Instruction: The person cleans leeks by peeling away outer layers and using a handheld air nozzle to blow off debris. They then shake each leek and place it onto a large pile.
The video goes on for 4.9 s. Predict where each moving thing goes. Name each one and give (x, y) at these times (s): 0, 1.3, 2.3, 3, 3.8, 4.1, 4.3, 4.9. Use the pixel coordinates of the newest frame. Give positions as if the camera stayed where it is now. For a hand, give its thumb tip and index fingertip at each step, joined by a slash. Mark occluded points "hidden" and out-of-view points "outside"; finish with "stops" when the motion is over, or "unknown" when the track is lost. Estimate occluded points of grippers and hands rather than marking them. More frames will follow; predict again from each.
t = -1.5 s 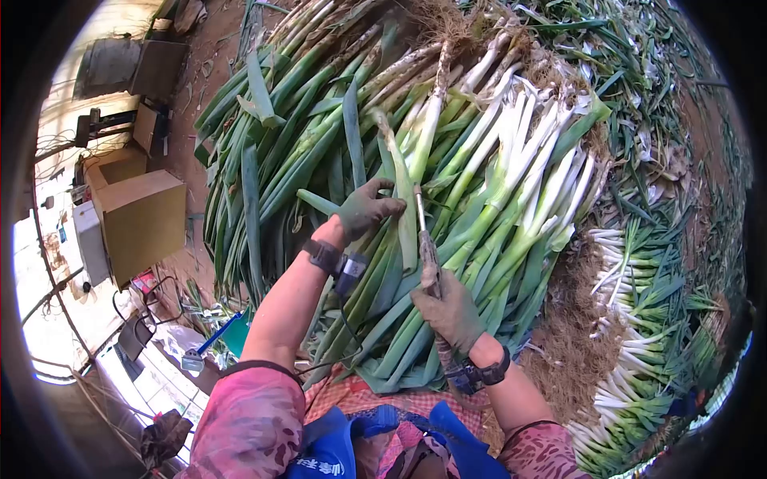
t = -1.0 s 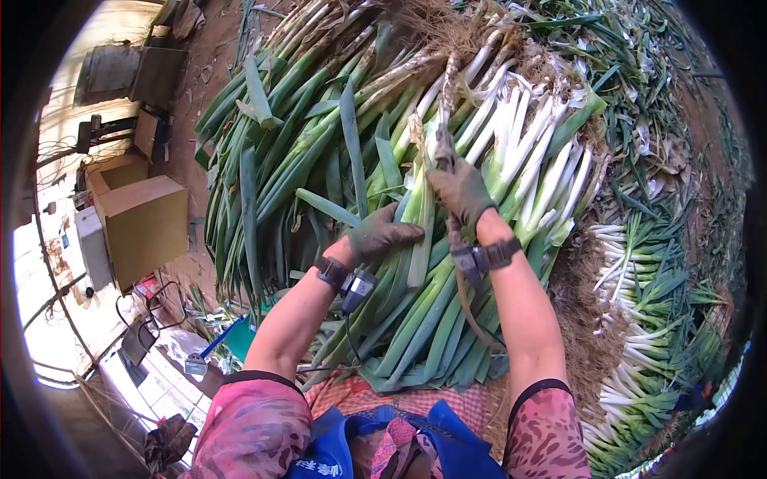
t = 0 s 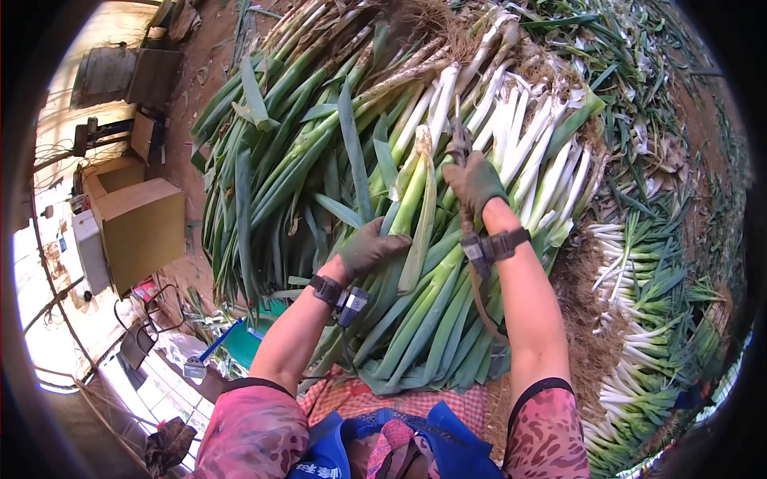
air nozzle gun with hose: (460, 144) (462, 212) (449, 174) (465, 161) (498, 178) (478, 188) (461, 206) (436, 227)
leek with a loose pale leaf: (415, 189) (400, 181) hidden hidden hidden hidden hidden hidden
thick leek with roots: hidden (376, 150) (415, 191) (418, 204) (472, 233) (443, 220) stops
left hand: (407, 241)/(403, 227) (351, 193)/(332, 178) (412, 233)/(396, 209) (413, 258)/(400, 231) (462, 275)/(457, 242) (423, 213)/(409, 197) (325, 151)/(297, 122) (378, 252)/(360, 224)
right hand: (447, 170)/(465, 172) (450, 240)/(464, 235) (425, 205)/(437, 208) (444, 183)/(456, 190) (475, 201)/(487, 202) (458, 212)/(472, 210) (444, 227)/(458, 226) (417, 260)/(428, 252)

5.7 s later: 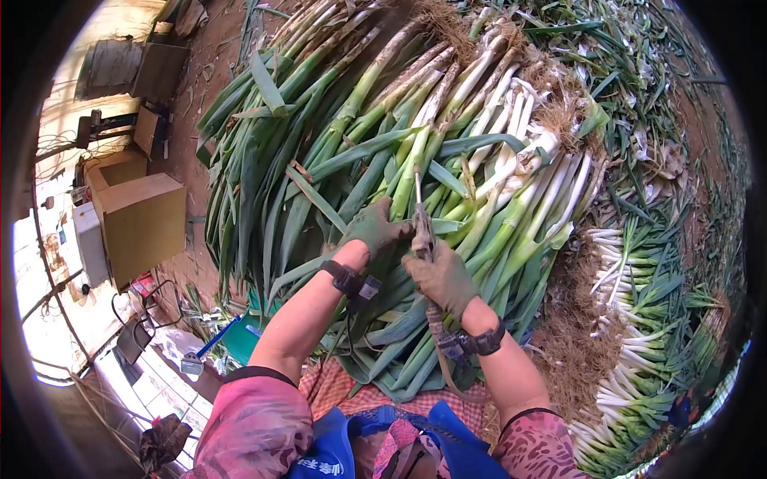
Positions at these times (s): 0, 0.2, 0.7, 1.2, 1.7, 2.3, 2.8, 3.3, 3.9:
air nozzle gun with hose: (422, 231) (429, 211) (450, 150) (489, 158) (456, 200) (438, 250) (431, 230) (427, 141) (418, 141)
slender leek: (405, 186) (412, 188) (415, 207) (447, 239) (431, 153) stops
large leek with broad leaves: (348, 113) (348, 113) (348, 113) (348, 113) (351, 116) (414, 151) (407, 165) (405, 192) (403, 216)
left hand: (410, 226)/(390, 214) (416, 236)/(396, 226) (423, 255)/(404, 245) (432, 298)/(418, 278) (345, 167)/(331, 142) (421, 213)/(409, 191) (412, 239)/(401, 209) (401, 273)/(402, 242) (400, 305)/(403, 269)
right hand: (407, 258)/(422, 252) (412, 240)/(429, 232) (433, 171)/(444, 182) (468, 177)/(474, 179) (438, 222)/(456, 221) (423, 279)/(432, 274) (416, 258)/(431, 255) (417, 171)/(437, 173) (402, 170)/(428, 165)

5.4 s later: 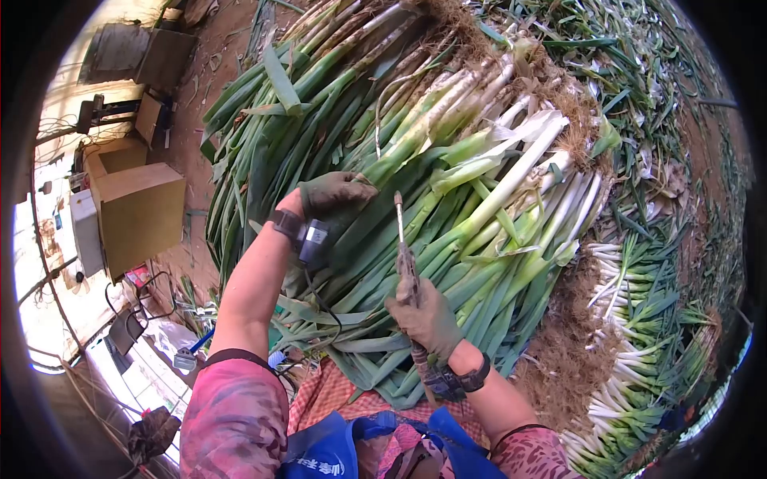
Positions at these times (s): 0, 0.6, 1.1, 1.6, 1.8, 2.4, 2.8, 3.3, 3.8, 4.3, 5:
air nozzle gun with hose: (406, 271) (411, 231) (458, 161) (388, 226) (419, 162) (424, 143) (429, 245) (389, 240) (400, 191) (407, 191) (467, 203)
rootless white leek: hidden hidden hidden hidden hidden hidden (390, 145) (363, 148) (357, 143) (300, 117) (386, 159)
left hand: (370, 197)/(375, 196) (386, 190)/(387, 187) (374, 181)/(375, 175) (372, 178)/(363, 167) (372, 184)/(364, 173) (367, 191)/(358, 178) (396, 170)/(377, 143) (376, 167)/(369, 159) (368, 157)/(367, 151) (310, 128)/(300, 117) (381, 179)/(379, 161)
right hand: (394, 296)/(407, 290) (399, 251)/(410, 252) (436, 182)/(440, 194) (380, 251)/(386, 242) (403, 182)/(411, 190) (413, 166)/(425, 173) (411, 266)/(423, 263) (380, 265)/(394, 264) (385, 212)/(403, 212) (393, 208)/(415, 209) (445, 224)/(455, 221)

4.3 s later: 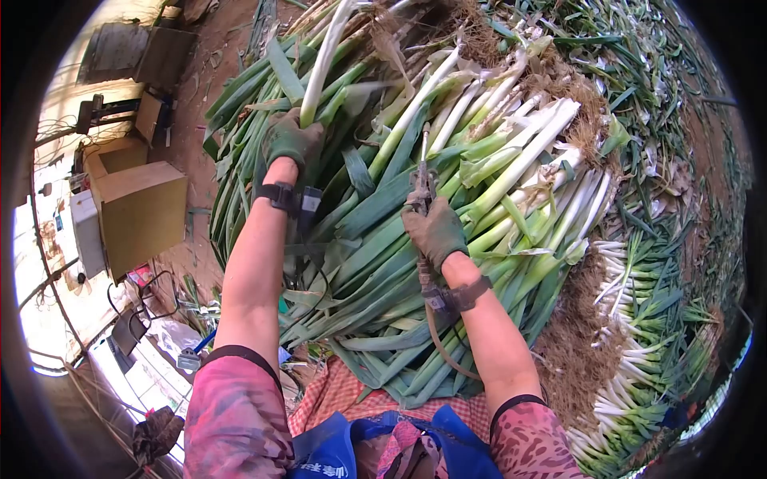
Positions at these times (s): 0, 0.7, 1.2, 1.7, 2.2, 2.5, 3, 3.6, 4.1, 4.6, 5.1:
air nozzle gun with hose: (421, 189) (483, 202) (517, 268) (543, 336) (541, 362) (507, 360) (506, 362) (518, 391) (521, 385) (518, 375) (521, 406)
rootless white leek: (308, 113) (397, 156) (252, 217) hidden (330, 263) (139, 295) (70, 344) (264, 287) (320, 265) (312, 313) (413, 288)
thin peeled leek: hidden (417, 135) (274, 179) (343, 94) (503, 234) stops
left hand: (319, 124)/(308, 113) (392, 177)/(389, 158) (277, 217)/(271, 195) unknown
right hand: (407, 206)/(428, 208) (462, 224)/(470, 220) (493, 292)/(504, 282) (513, 360)/(530, 350) (513, 383)/(527, 375) (481, 384)/(501, 372) (479, 389)/(505, 376) (490, 413)/(514, 401) (496, 407)/(517, 395) (490, 397)/(517, 383) (498, 423)/(518, 414)

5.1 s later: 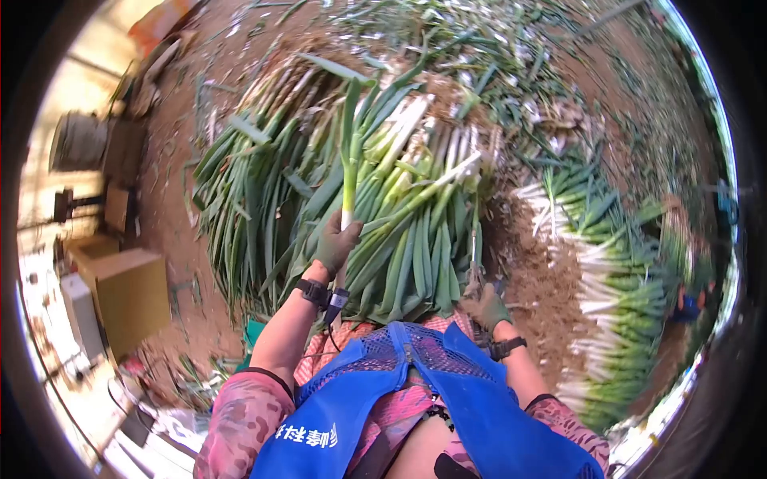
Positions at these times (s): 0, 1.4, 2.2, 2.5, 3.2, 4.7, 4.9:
air nozzle gun with hose: (473, 280) (534, 382) (524, 365) (536, 335) hidden hidden hidden
rootless white leek: (349, 198) (366, 215) (358, 210) (359, 215) (362, 211) (525, 277) (559, 274)
left hand: (360, 225)/(356, 213) (378, 221)/(359, 217) (369, 220)/(350, 215) (364, 223)/(353, 217) (374, 226)/(353, 212) (506, 281)/(515, 270) (512, 291)/(513, 283)
right hand: (462, 298)/(479, 293) (527, 390)/(535, 391) (524, 370)/(531, 370) (532, 336)/(534, 341) (506, 287)/(508, 291) (539, 278)/(542, 275) (575, 278)/(583, 273)

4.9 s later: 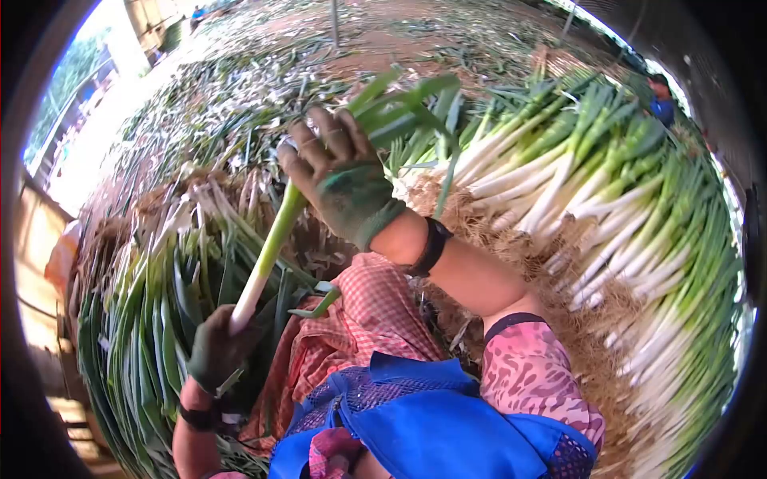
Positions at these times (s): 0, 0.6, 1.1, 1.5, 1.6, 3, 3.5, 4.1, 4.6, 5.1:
rootless white leek: (283, 223) (446, 160) (625, 200) hidden hidden hidden hidden hidden hidden hidden
small bunch of leeks: hidden hidden hidden hidden (141, 288) (151, 265) (193, 354) (241, 321) (263, 308) (260, 308)
left hand: (253, 332)/(247, 315) (330, 285)/(337, 275) (146, 273)/(131, 259) (145, 298)/(133, 298) (144, 299)/(134, 302) (160, 278)/(154, 279) (208, 370)/(181, 357) (264, 329)/(229, 309) (284, 318)/(249, 298) (279, 321)/(246, 301)
right hand: (300, 187)/(288, 159) (430, 145)/(434, 138) (625, 172)/(630, 177) (610, 179)/(621, 183) (614, 177)/(625, 180) (410, 271)/(413, 255) (204, 288)/(187, 292) (344, 138)/(334, 149) (326, 155)/(328, 152) (295, 219)/(289, 210)

